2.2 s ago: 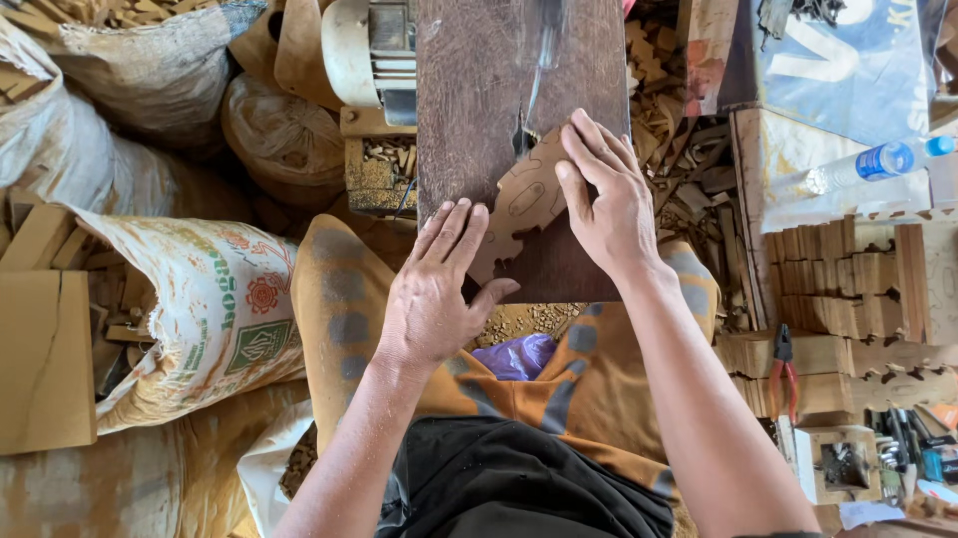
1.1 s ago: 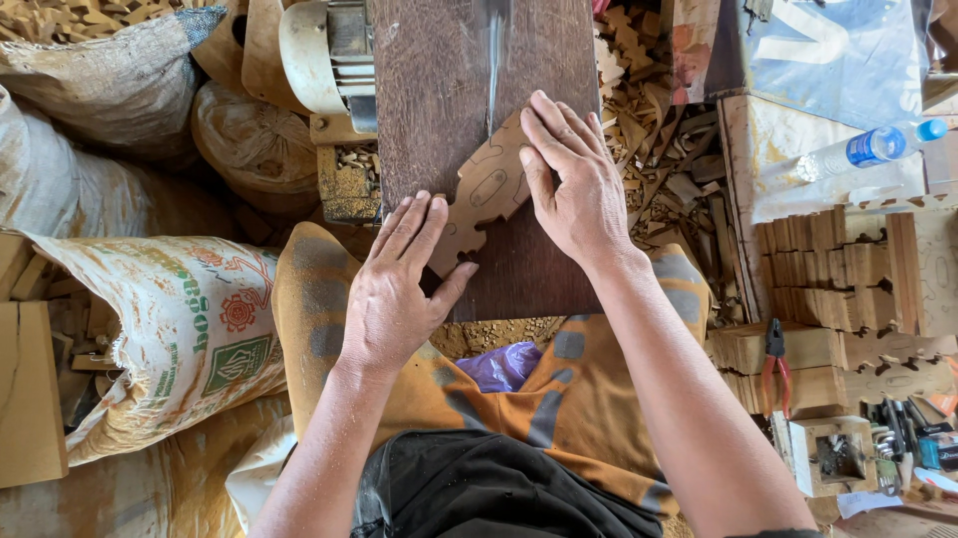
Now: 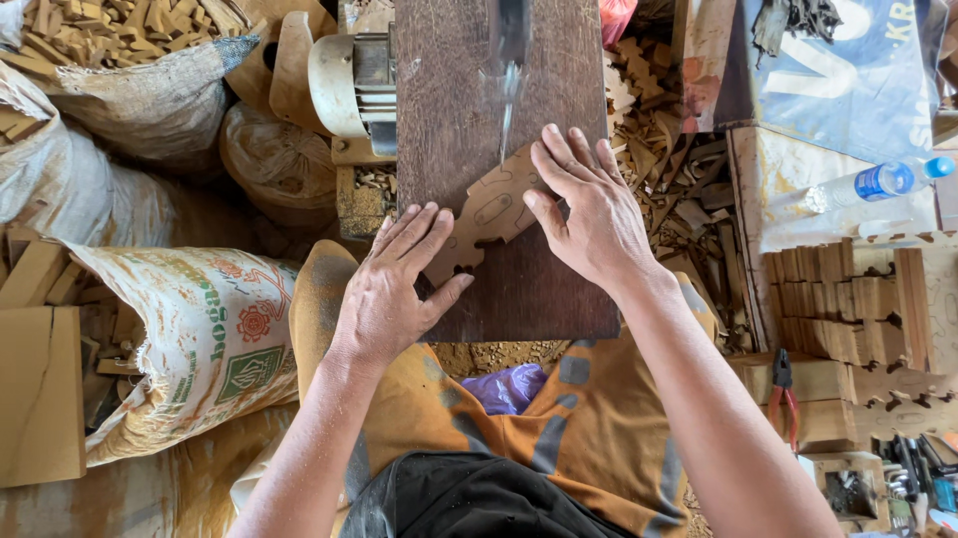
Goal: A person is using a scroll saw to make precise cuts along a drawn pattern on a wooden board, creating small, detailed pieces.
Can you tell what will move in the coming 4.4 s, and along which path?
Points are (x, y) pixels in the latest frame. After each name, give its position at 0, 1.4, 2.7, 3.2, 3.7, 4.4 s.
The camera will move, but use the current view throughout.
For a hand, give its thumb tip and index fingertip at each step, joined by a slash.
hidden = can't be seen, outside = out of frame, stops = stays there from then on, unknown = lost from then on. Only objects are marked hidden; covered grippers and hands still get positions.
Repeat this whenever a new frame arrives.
wooden board with drawn pattern: (494, 209) (485, 186) (491, 189) (493, 203) (507, 201) (537, 190)
left hand: (471, 278)/(452, 214) (467, 139)/(449, 109) (425, 224)/(419, 178) (436, 280)/(439, 251) (501, 297)/(488, 270) (586, 265)/(565, 238)
right hand: (527, 192)/(533, 147) (482, 250)/(523, 202) (560, 220)/(533, 153) (580, 184)/(523, 132) (563, 152)/(495, 118) (539, 138)/(461, 130)

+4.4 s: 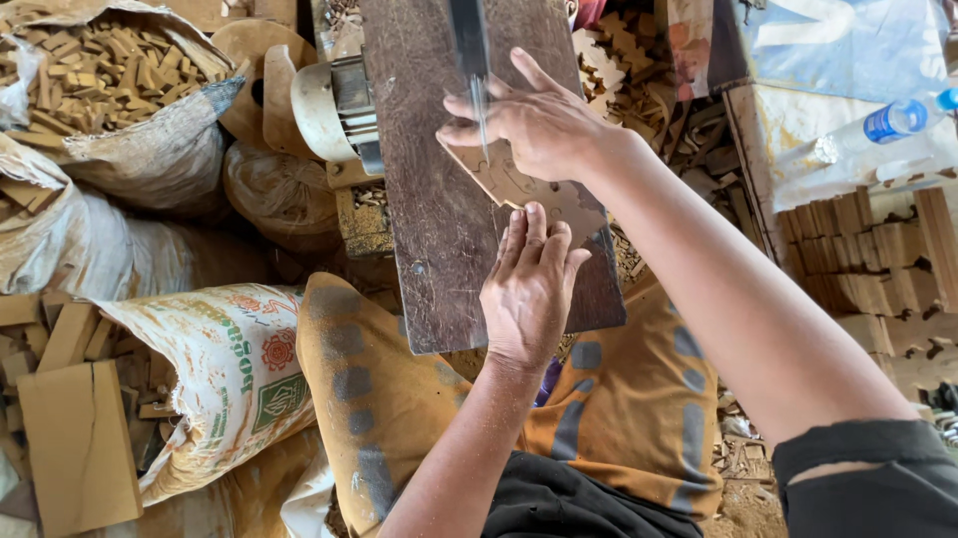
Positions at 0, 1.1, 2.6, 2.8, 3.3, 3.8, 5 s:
wooden board with drawn pattern: (527, 185) (512, 184) (515, 174) (513, 162) (502, 148) (497, 144) (581, 122)
left hand: (586, 252)/(560, 229) (518, 276)/(517, 250) (497, 134)/(483, 79) (495, 148)/(473, 66) (482, 164)/(453, 113) (470, 164)/(439, 120) (386, 220)/(372, 197)
right hand: (521, 133)/(443, 137) (497, 143)/(476, 116) (481, 253)/(530, 190) (510, 255)/(536, 175) (567, 183)/(526, 126) (564, 161)/(511, 122) (639, 190)/(625, 129)

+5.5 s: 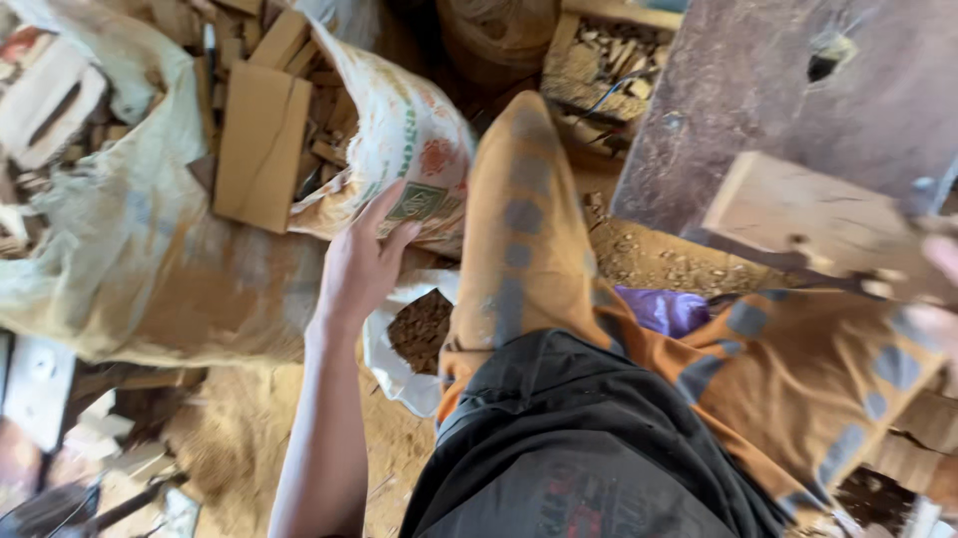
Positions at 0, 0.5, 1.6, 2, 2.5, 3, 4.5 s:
wooden board with drawn pattern: (838, 227) (765, 146) (789, 88) (788, 86) (789, 83) (784, 76) (852, 108)
left hand: (413, 227)/(404, 181) (711, 191)/(719, 88) (742, 127)/(744, 18) (741, 127)/(746, 17) (731, 119)/(748, 7) (732, 110)/outside (757, 147)/(761, 68)
right hand: (916, 308)/(921, 258) (782, 198)/(843, 141) (812, 137)/(879, 76) (812, 137)/(875, 79) (802, 132)/(867, 81) (800, 133)/(867, 80) (884, 151)/(936, 91)

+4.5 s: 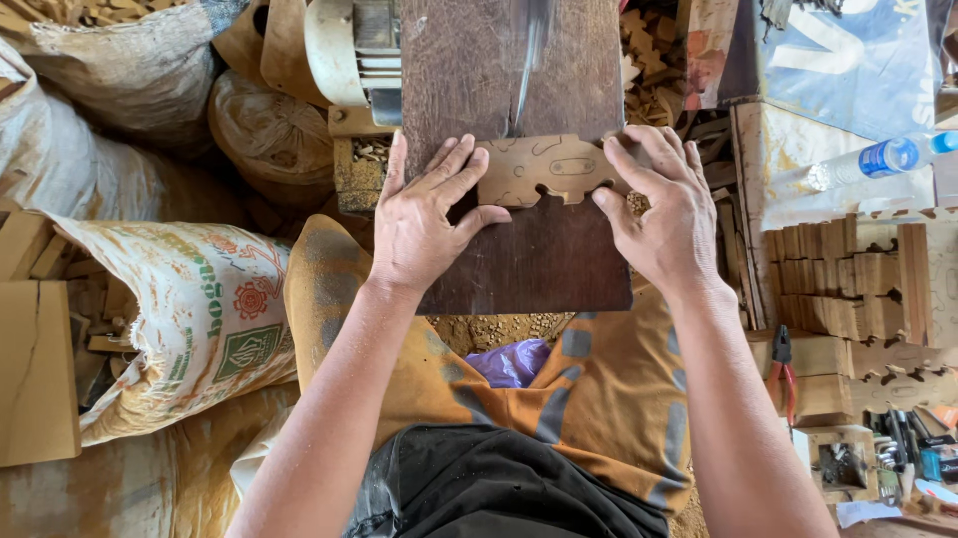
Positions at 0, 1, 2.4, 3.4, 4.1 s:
wooden board with drawn pattern: (560, 167) (560, 160) (570, 102) (551, 81) (549, 76)
left hand: (510, 212)/(485, 154) (509, 205)/(486, 144) (535, 211)/(516, 169) (529, 207)/(521, 169) (534, 196)/(521, 161)
right hand: (597, 191)/(606, 143) (595, 186)/(605, 135) (525, 190)/(548, 85) (540, 176)/(526, 72) (538, 175)/(530, 67)

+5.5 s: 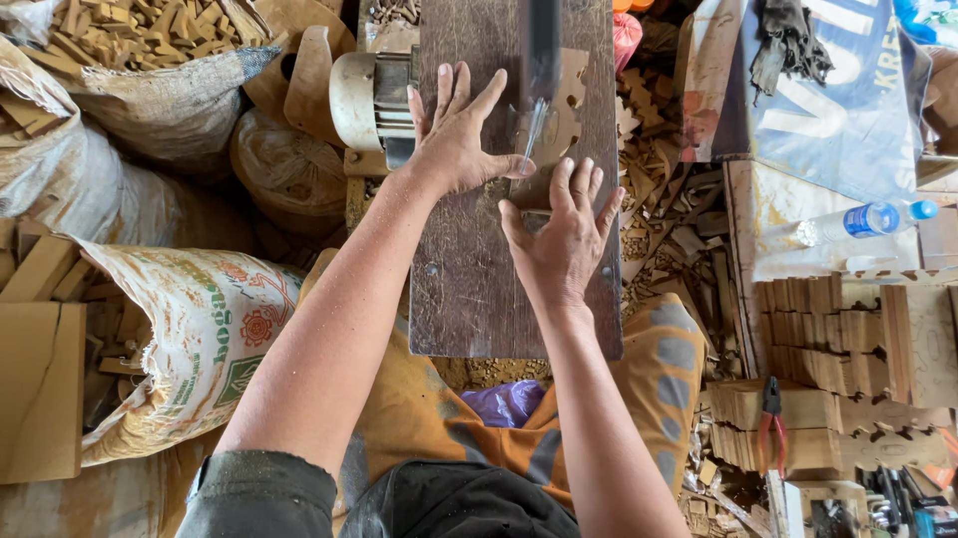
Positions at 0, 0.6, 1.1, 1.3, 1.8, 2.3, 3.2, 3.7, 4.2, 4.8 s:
wooden board with drawn pattern: (551, 131) (508, 134) (492, 148) (492, 149) (547, 112) (504, 288) (453, 224) (452, 223) (459, 233) (510, 261)
left hand: (538, 168)/(501, 70) (521, 185)/(512, 58) (514, 176)/(487, 100) (513, 172)/(486, 97) (398, 124)/(355, 80) (407, 317)/(380, 238) (423, 252)/(391, 194) (420, 251)/(388, 194) (434, 272)/(395, 215) (448, 335)/(460, 323)
right hand: (505, 202)/(567, 158) (516, 213)/(533, 131) (519, 199)/(533, 132) (518, 196)/(529, 132) (577, 180)/(599, 124) (574, 337)/(573, 272) (525, 255)/(532, 206) (522, 251)/(526, 202) (544, 247)/(532, 200) (573, 225)/(526, 176)

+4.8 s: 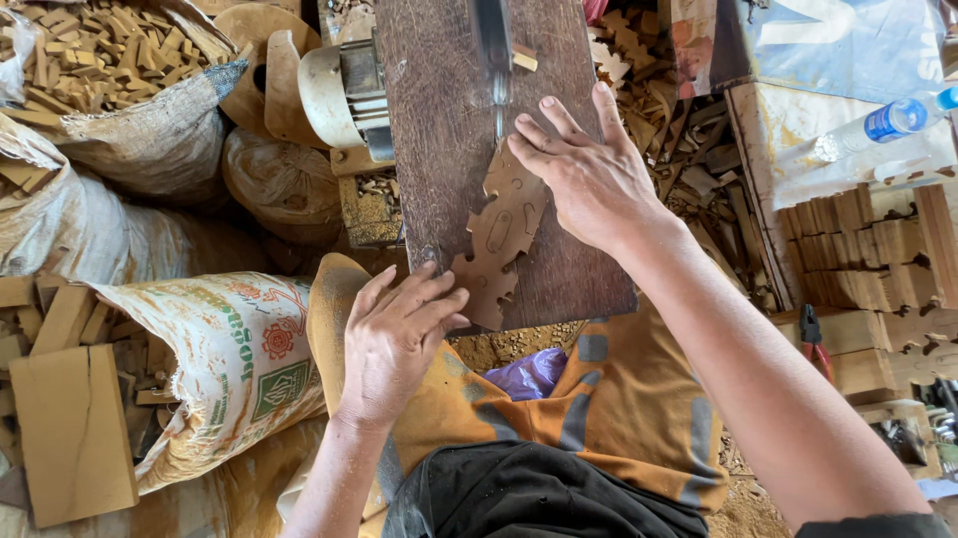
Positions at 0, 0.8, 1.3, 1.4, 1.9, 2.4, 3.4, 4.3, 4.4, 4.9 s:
wooden board with drawn pattern: (506, 227) (525, 225) (527, 219) (526, 217) (522, 218) (557, 195) (527, 131) (608, 200) (583, 231) (552, 182)
left hand: (455, 312)/(465, 298) (519, 313)/(512, 296) (522, 312)/(512, 287) (520, 312)/(509, 287) (527, 305)/(516, 282) (536, 253)/(532, 247) (492, 151)/(479, 158) (386, 167)/(373, 136) (442, 212)/(422, 173) (501, 227)/(478, 164)
right hand: (566, 179)/(508, 137) (566, 174)/(506, 125) (573, 159)/(508, 117) (569, 162)/(505, 116) (466, 221)/(509, 119) (506, 222)/(494, 105) (543, 180)/(542, 114) (605, 231)/(594, 178) (576, 270)/(551, 229) (551, 221)/(527, 182)

